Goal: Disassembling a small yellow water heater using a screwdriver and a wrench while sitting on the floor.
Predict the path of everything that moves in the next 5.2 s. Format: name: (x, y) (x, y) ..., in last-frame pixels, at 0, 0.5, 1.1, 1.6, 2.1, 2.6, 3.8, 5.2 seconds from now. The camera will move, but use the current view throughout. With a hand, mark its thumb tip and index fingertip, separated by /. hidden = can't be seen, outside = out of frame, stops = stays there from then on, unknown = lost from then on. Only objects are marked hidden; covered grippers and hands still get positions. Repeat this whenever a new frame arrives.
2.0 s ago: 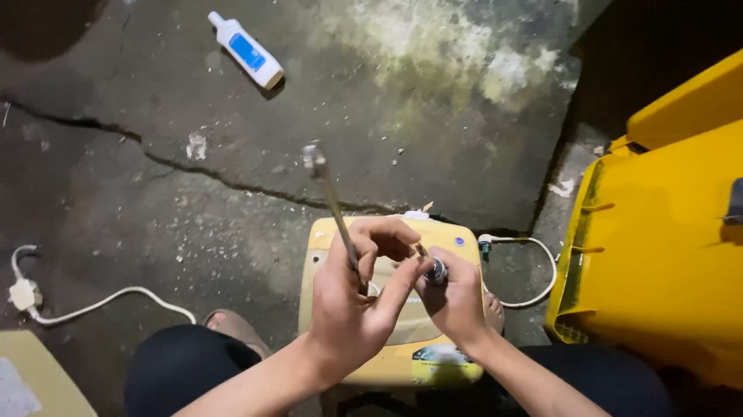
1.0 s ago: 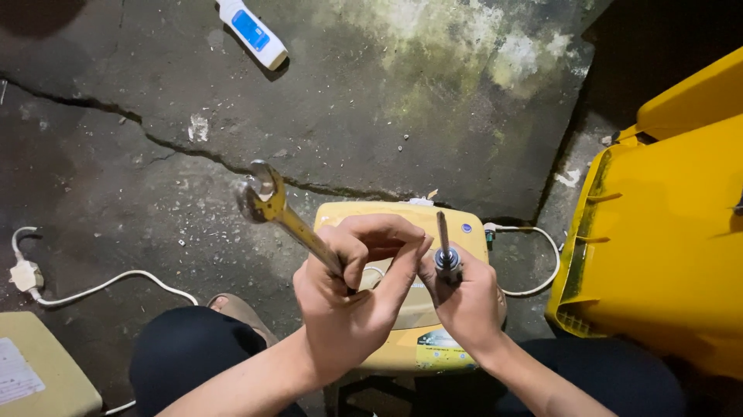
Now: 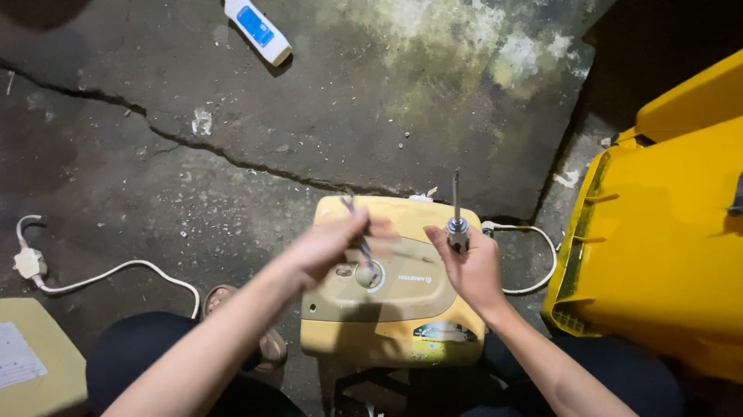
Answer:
metal open-end wrench: (361, 237) (385, 239) (424, 283) (439, 294) (440, 301) (412, 314) (419, 259) hidden
screwdriver with gray and blue handle: (457, 227) (458, 224) (452, 249) (453, 251) (449, 249) (455, 244) (448, 242) hidden
left hand: (371, 205)/(383, 225) (387, 250)/(403, 229) (404, 299)/(428, 293) (430, 312)/(438, 346) (421, 323)/(427, 351) (401, 346)/(413, 386) (405, 278)/(404, 312) (253, 224)/(255, 235)
right hand: (425, 226)/(443, 254) (432, 228)/(440, 250) (429, 240)/(439, 256) (432, 240)/(439, 255) (430, 233)/(437, 248) (435, 229)/(442, 247) (426, 229)/(435, 244) (530, 391)/(524, 380)

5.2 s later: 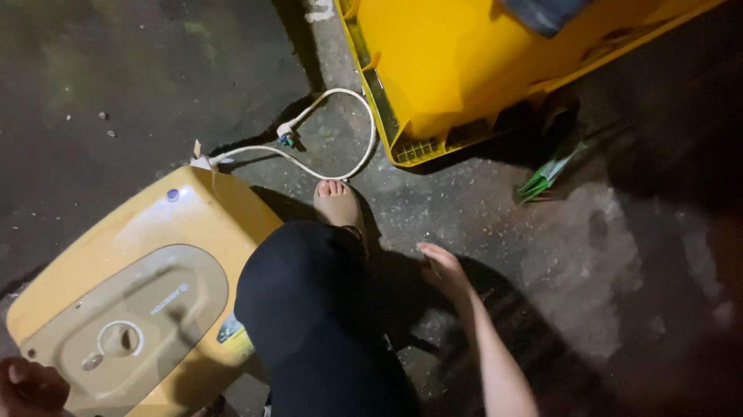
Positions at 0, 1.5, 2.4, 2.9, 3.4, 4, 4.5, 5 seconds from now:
metal open-end wrench: hidden hidden hidden hidden outside (183, 306) (189, 301) (164, 317)
screwdriver with gray and blue handle: hidden (456, 201) (399, 170) (416, 178) (414, 163) (303, 181) (267, 199) (244, 195)
left hand: (17, 368)/(33, 373) (321, 199)/(326, 199) (326, 189)/(330, 193) (246, 206)/(254, 204) outside (187, 308)/(208, 332) (213, 338)/(234, 360) (181, 368)/(216, 382)
right hand: (428, 252)/(419, 247) (484, 185)/(473, 209) (397, 158)/(393, 173) (407, 170)/(407, 175) (438, 144)/(436, 161) (317, 142)/(315, 156) (253, 147)/(260, 167) (220, 150)/(231, 171)

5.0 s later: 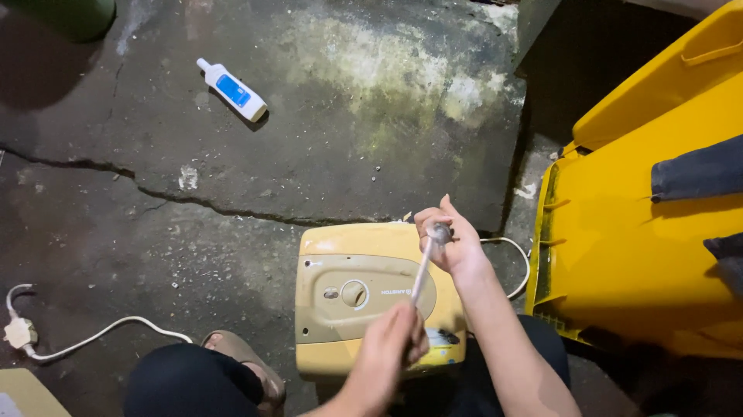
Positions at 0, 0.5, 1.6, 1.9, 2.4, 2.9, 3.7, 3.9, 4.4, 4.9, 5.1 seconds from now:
metal open-end wrench: (419, 281) (412, 310) hidden hidden hidden (245, 208) stops
screwdriver with gray and blue handle: (441, 233) (436, 220) (372, 227) (368, 217) (356, 198) (357, 211) (310, 217) (316, 222) (315, 229) (318, 223) (316, 222)
left hand: (401, 321)/(413, 348) (408, 309)/(416, 340) (269, 237)/(267, 223) (306, 229)/(307, 220) (287, 197)/(278, 187) (333, 238)/(329, 216) (316, 236)/(309, 224) (319, 242)/(313, 230) (321, 247)/(321, 228) (308, 230)/(313, 204) (317, 236)/(319, 210)
right hand: (446, 196)/(449, 213) (434, 182)/(439, 197) (410, 183)/(396, 208) (412, 187)/(397, 206) (403, 173)/(379, 192) (377, 178)/(361, 186) (338, 223)/(331, 202) (339, 221)/(331, 205) (311, 243)/(307, 208) (318, 234)/(330, 216) (320, 236)/(328, 211)

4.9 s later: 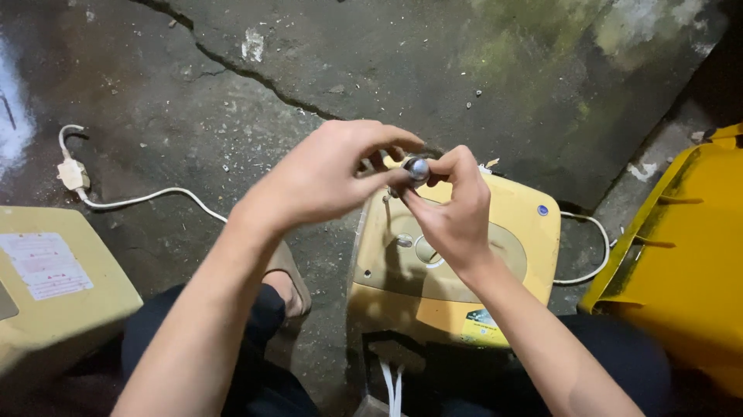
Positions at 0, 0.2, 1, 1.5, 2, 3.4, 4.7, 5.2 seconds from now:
screwdriver with gray and blue handle: (410, 175) (407, 171) (408, 180) (399, 177) (395, 171) (395, 171) (401, 177) (379, 167)
left hand: (398, 181)/(413, 148) (404, 191)/(419, 159) (398, 189)/(435, 162) (393, 194)/(417, 164) (422, 172)/(380, 169) (394, 179)/(398, 159) (400, 185)/(417, 164) (409, 162)/(362, 171)
right hand: (401, 186)/(428, 171) (402, 188)/(426, 163) (417, 199)/(405, 165) (404, 200)/(394, 165) (406, 207)/(396, 164) (394, 195)/(392, 176) (389, 198)/(391, 186) (380, 198)/(384, 171)

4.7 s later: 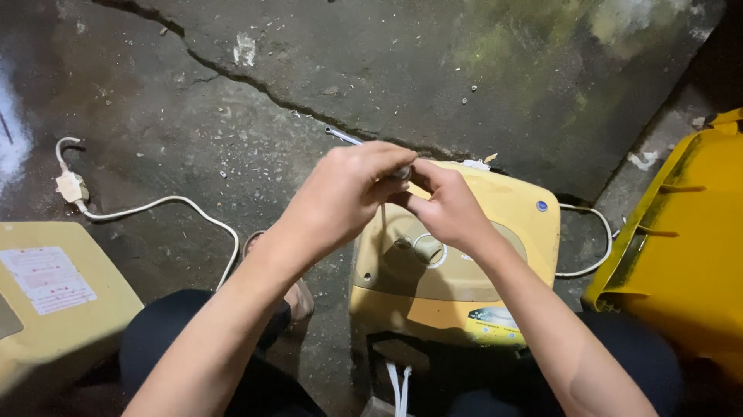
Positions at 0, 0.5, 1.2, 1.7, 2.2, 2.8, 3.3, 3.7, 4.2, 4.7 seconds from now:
screwdriver with gray and blue handle: (399, 175) (377, 166) (397, 176) (414, 177) (527, 161) (533, 167) (543, 172) (537, 167) (524, 171) (437, 192)
left hand: (399, 184)/(416, 161) (408, 159)/(360, 170) (399, 193)/(409, 188) (422, 185)/(430, 158) (405, 184)/(412, 171) (456, 184)/(469, 166) (477, 196)/(486, 182) (451, 173)/(464, 157) (403, 145)/(412, 140) (454, 194)/(461, 157)
right hand: (389, 196)/(390, 184) (379, 197)/(383, 169) (392, 197)/(391, 185) (392, 194)/(409, 175) (566, 156)/(560, 140) (577, 168)/(551, 157) (579, 172)/(556, 153) (580, 173)/(568, 152) (565, 186)/(577, 165) (425, 207)/(422, 179)

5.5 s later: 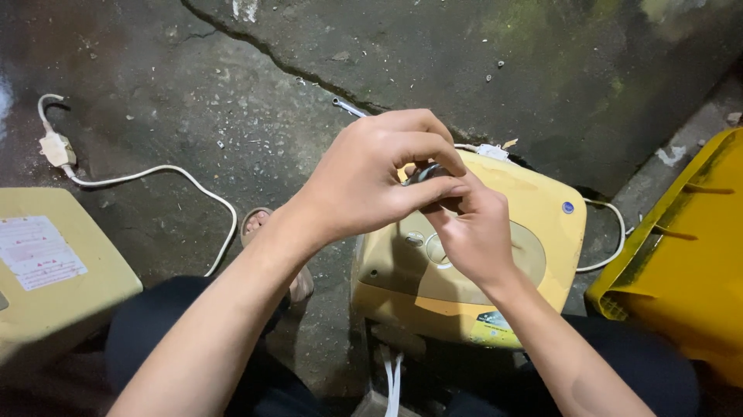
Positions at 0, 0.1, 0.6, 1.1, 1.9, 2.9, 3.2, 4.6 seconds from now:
screwdriver with gray and blue handle: (427, 178) (428, 180) (436, 165) (412, 165) (405, 174) (405, 168) (402, 190) (439, 208)
left hand: (452, 184)/(454, 177) (450, 184)/(453, 179) (439, 175)/(466, 151) (428, 167)/(436, 144) (413, 184)/(423, 162) (421, 178)/(422, 166) (412, 211)/(442, 195) (424, 236)/(452, 189)
right hand: (420, 204)/(420, 187) (419, 204)/(420, 189) (414, 187)/(433, 160) (398, 189)/(413, 164) (402, 196)/(411, 170) (406, 201)/(399, 164) (396, 211)/(395, 180) (407, 237)/(409, 224)

